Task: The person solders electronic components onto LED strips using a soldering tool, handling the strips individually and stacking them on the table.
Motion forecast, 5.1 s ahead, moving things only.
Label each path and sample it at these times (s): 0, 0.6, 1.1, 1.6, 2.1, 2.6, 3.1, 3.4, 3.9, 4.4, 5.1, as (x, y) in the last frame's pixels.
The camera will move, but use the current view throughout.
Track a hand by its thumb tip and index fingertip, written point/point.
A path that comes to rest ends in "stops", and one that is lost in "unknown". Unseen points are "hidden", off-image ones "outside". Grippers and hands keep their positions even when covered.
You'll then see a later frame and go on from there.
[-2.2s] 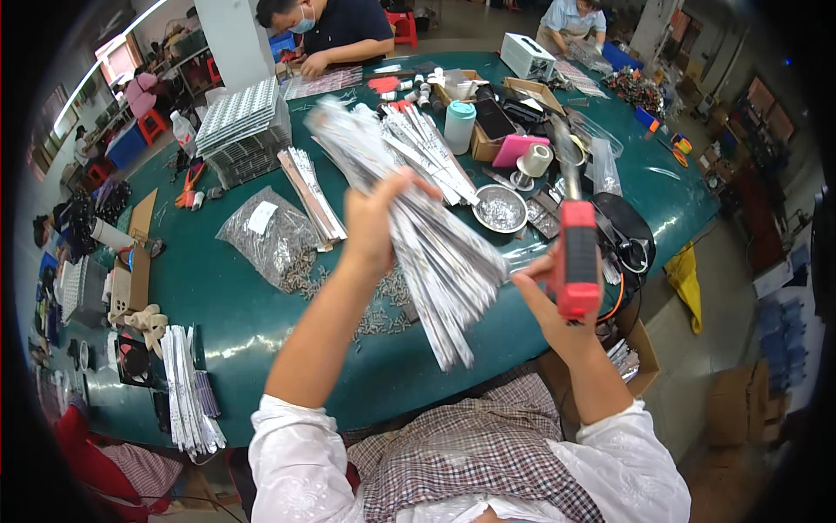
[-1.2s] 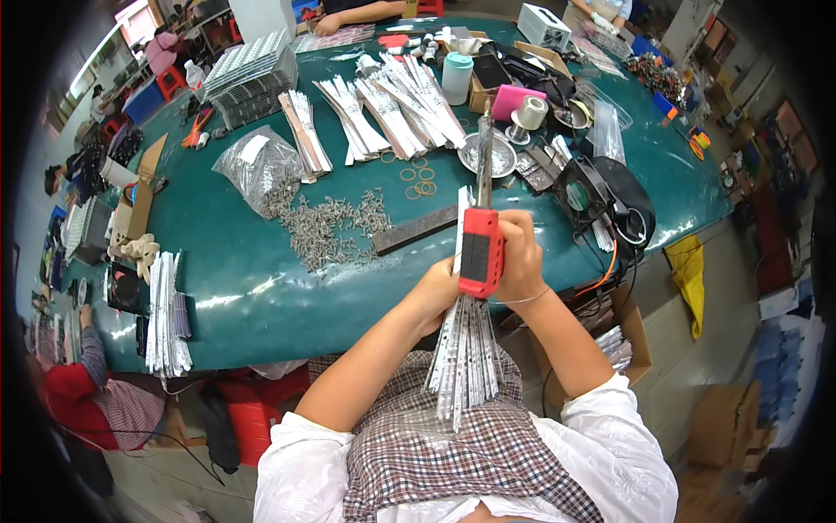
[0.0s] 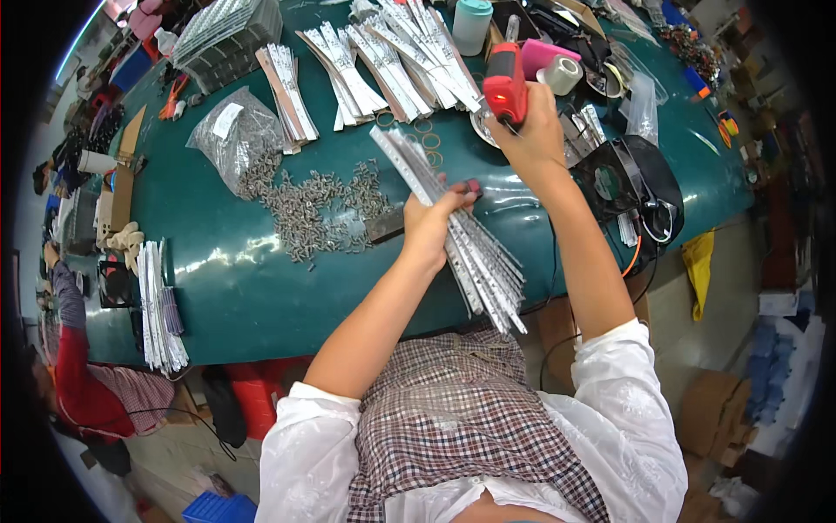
red soldering gun: (506, 76) (505, 207) (550, 174) (570, 179) (481, 278) (498, 272) (504, 272) (489, 270) (486, 275) stops
bundle of white LED strips: (451, 229) (461, 201) (455, 198) stops
white LED strip: hidden hidden (424, 233) (420, 239) (403, 236) (431, 236) (437, 238) (412, 248) (406, 256) stops
small gray capacitor: hidden hidden hidden hidden hidden hidden hidden (378, 267) (392, 265) stops
left hand: (459, 196)/(443, 177) (472, 188)/(462, 178) (435, 230)/(412, 227) (431, 256)/(423, 269) (441, 277)/(418, 285) (360, 261)/(354, 258) (351, 253)/(347, 248) (374, 270)/(367, 263) (384, 267)/(385, 261) stops
right hand: (489, 122)/(515, 87) (480, 252)/(513, 208) (530, 211)/(553, 180) (544, 217)/(569, 190) (433, 320)/(462, 276) (439, 305)/(460, 275) (448, 308)/(463, 273) (433, 314)/(448, 278) (426, 322)/(444, 289) (426, 324)/(445, 290) (430, 331)/(445, 296)

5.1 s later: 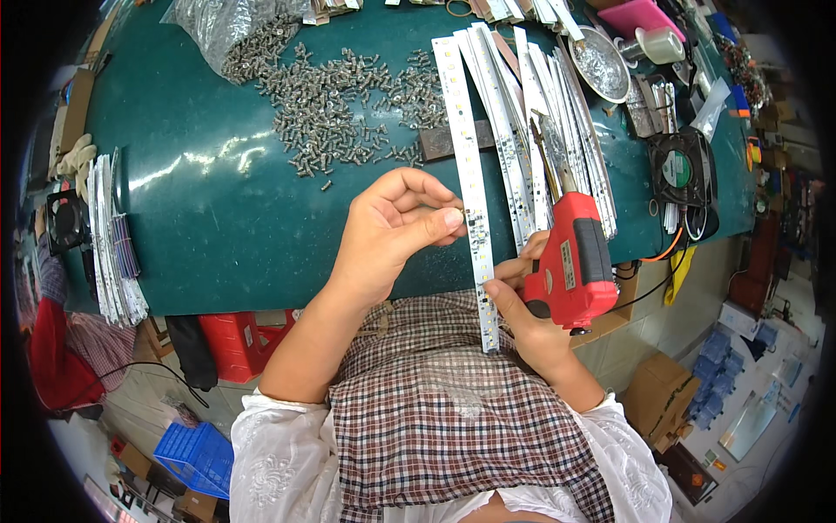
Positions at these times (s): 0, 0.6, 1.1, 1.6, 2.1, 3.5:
red soldering gun: (576, 247) (570, 256) (547, 287) (568, 262) (570, 258) (552, 296)
white LED strip: (473, 196) (473, 199) (463, 198) (472, 195) (471, 197) (454, 182)
left hand: (453, 211)/(442, 193) (456, 214)/(445, 196) (454, 211)/(440, 199) (455, 207)/(459, 193) (457, 207)/(458, 197) (437, 193)/(445, 176)
right hand: (484, 293)/(516, 256) (481, 294)/(515, 255) (481, 293)/(511, 265) (487, 281)/(518, 254) (483, 284)/(503, 259) (508, 323)/(511, 300)

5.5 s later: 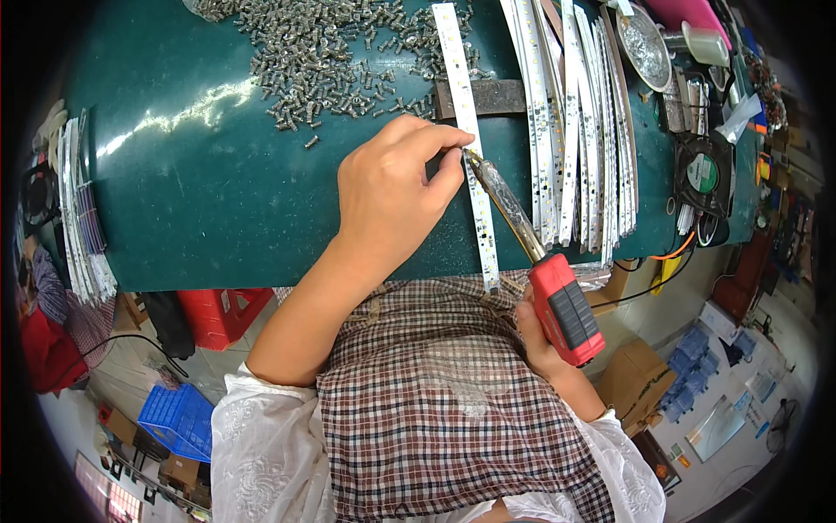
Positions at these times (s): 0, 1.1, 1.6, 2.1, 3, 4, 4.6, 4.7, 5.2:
red soldering gun: (559, 293) (553, 295) (558, 296) (555, 293) (692, 248) (679, 240) (613, 237) (579, 217) (526, 163)
white LED strip: hidden (471, 148) (471, 148) (471, 148) hidden (475, 151) (430, 123) (311, 116) (157, 167)
white LED strip: hidden hidden hidden hidden hidden (621, 170) (558, 174) (540, 154) (529, 127)
right hand: (510, 309)/(520, 295) (509, 306)/(525, 293) (511, 308)/(525, 294) (510, 306)/(523, 295) (626, 240)/(654, 222) (592, 238)/(644, 208) (541, 240)/(582, 220) (531, 226)/(571, 207) (504, 196)/(545, 170)

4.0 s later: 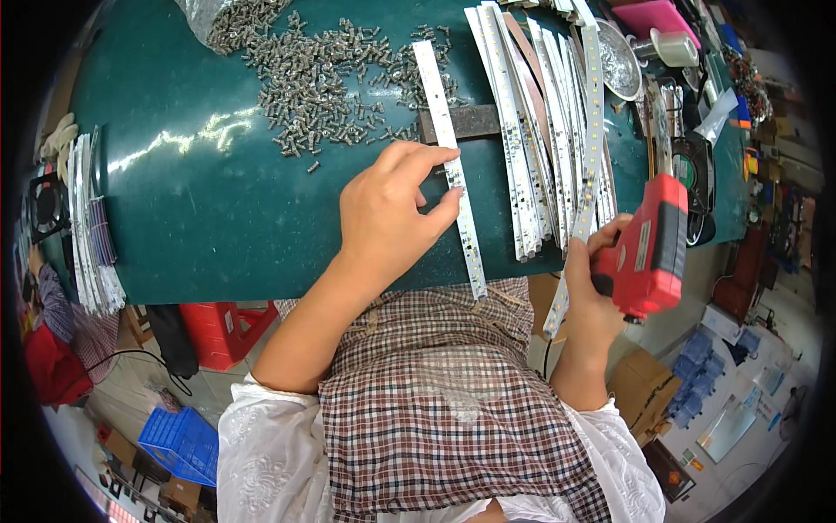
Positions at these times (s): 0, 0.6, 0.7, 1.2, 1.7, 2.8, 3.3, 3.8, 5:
red soldering gun: (653, 235) (590, 240) (557, 224) (504, 179) (538, 181) (581, 237) (583, 241) (595, 229) (564, 229)
white LED strip: (455, 170) (413, 146) (317, 142) (176, 184) (174, 186) stops
white LED strip: (592, 177) (535, 187) (517, 170) (506, 146) (502, 164) (510, 172) (510, 176) (506, 179) (461, 191)
small gray capacitor: hidden hidden hidden hidden hidden hidden (356, 152) (406, 154) (450, 209)
left hand: (447, 191)/(450, 159) (408, 189)/(405, 137) (321, 176)/(313, 122) (171, 190)/(148, 146) (169, 189)/(146, 161) (356, 168)/(337, 159) (369, 148)/(354, 145) (398, 159)/(396, 146) (441, 208)/(439, 192)
right hand: (570, 243)/(617, 210) (523, 249)/(559, 226) (513, 236)/(548, 216) (487, 212)/(522, 183) (512, 206)/(541, 182) (508, 249)/(545, 227) (509, 251)/(544, 231) (505, 254)/(544, 213) (468, 266)/(510, 225)

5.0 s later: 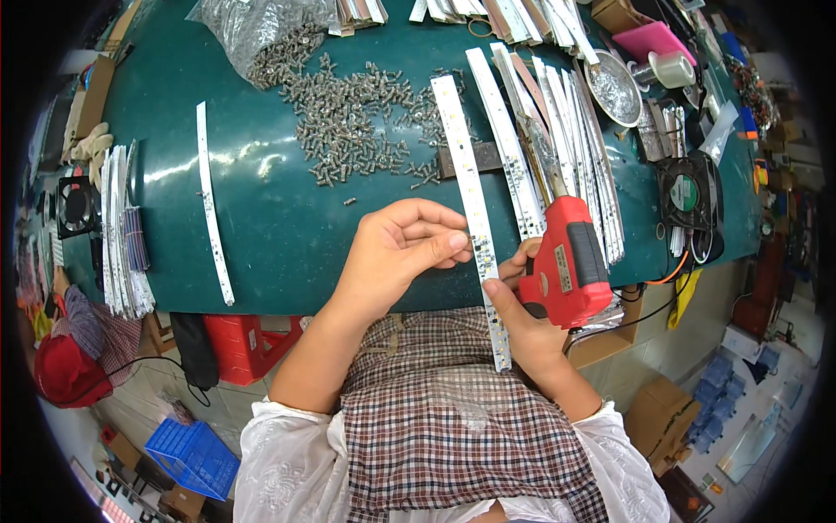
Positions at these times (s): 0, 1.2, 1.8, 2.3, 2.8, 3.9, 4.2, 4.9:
red soldering gun: (568, 251) (537, 254) (568, 327) (554, 317) (554, 318) (541, 169) stops
white LED strip: (475, 220) (475, 212) (472, 207) (471, 205) hidden (461, 197) (235, 199) (220, 207)
small gray capacitor: (466, 235) (469, 218) hidden hidden hidden hidden (219, 194) (202, 194)
left hand: (458, 235)/(456, 221) (465, 213)/(464, 210) (455, 212)/(460, 196) (454, 213)/(462, 198) unknown
right hand: (482, 287)/(519, 249) (479, 274)/(520, 244) (523, 345)/(531, 328) (513, 342)/(519, 326) (512, 343)/(519, 326) (528, 203)/(560, 176) (535, 203)/(563, 177) (536, 205)/(564, 176)

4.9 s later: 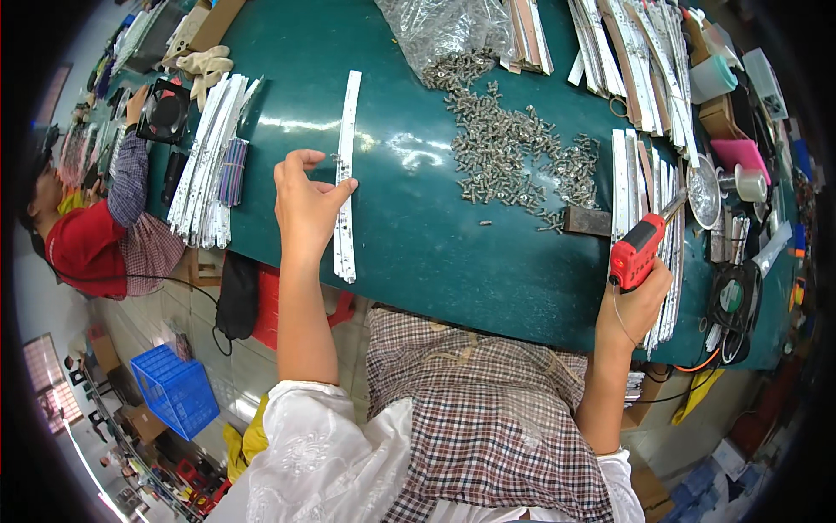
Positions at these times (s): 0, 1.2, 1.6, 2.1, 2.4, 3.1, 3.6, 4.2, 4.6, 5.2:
red soldering gun: (637, 246) (713, 313) (712, 328) (698, 333) (691, 327) (658, 313) (653, 315) (651, 331) (634, 326) (612, 378)
white LED strip: (341, 179) (308, 172) stops
white LED strip: (346, 178) (313, 171) stops
white LED strip: hidden (678, 244) (674, 263) (658, 269) (647, 266) (588, 255) (588, 263) (585, 266) (580, 267) (571, 259)
small gray capacitor: (334, 158) hidden (308, 154) (308, 154) (308, 154) (308, 154) (308, 154) (308, 154) (308, 154) hidden
small gray capacitor: hidden hidden hidden hidden (477, 166) (578, 280) (578, 278) (577, 278) (572, 269) hidden
left hand: (349, 182)/(317, 159) (317, 175)/(285, 159) (416, 199)/(405, 188) (485, 196)/(478, 190) (477, 169)/(468, 164) (570, 277)/(570, 268) (572, 275)/(570, 263) (574, 273)/(572, 261) (572, 264)/(569, 251) (557, 258)/(565, 247)
right hand: (619, 274)/(649, 257) (652, 304)/(685, 296) (636, 326)/(686, 308) (623, 336)/(672, 316) (618, 328)/(663, 308) (579, 325)/(620, 298) (581, 327)/(618, 302) (574, 333)/(614, 310) (574, 325)/(608, 310) (568, 389)/(579, 376)

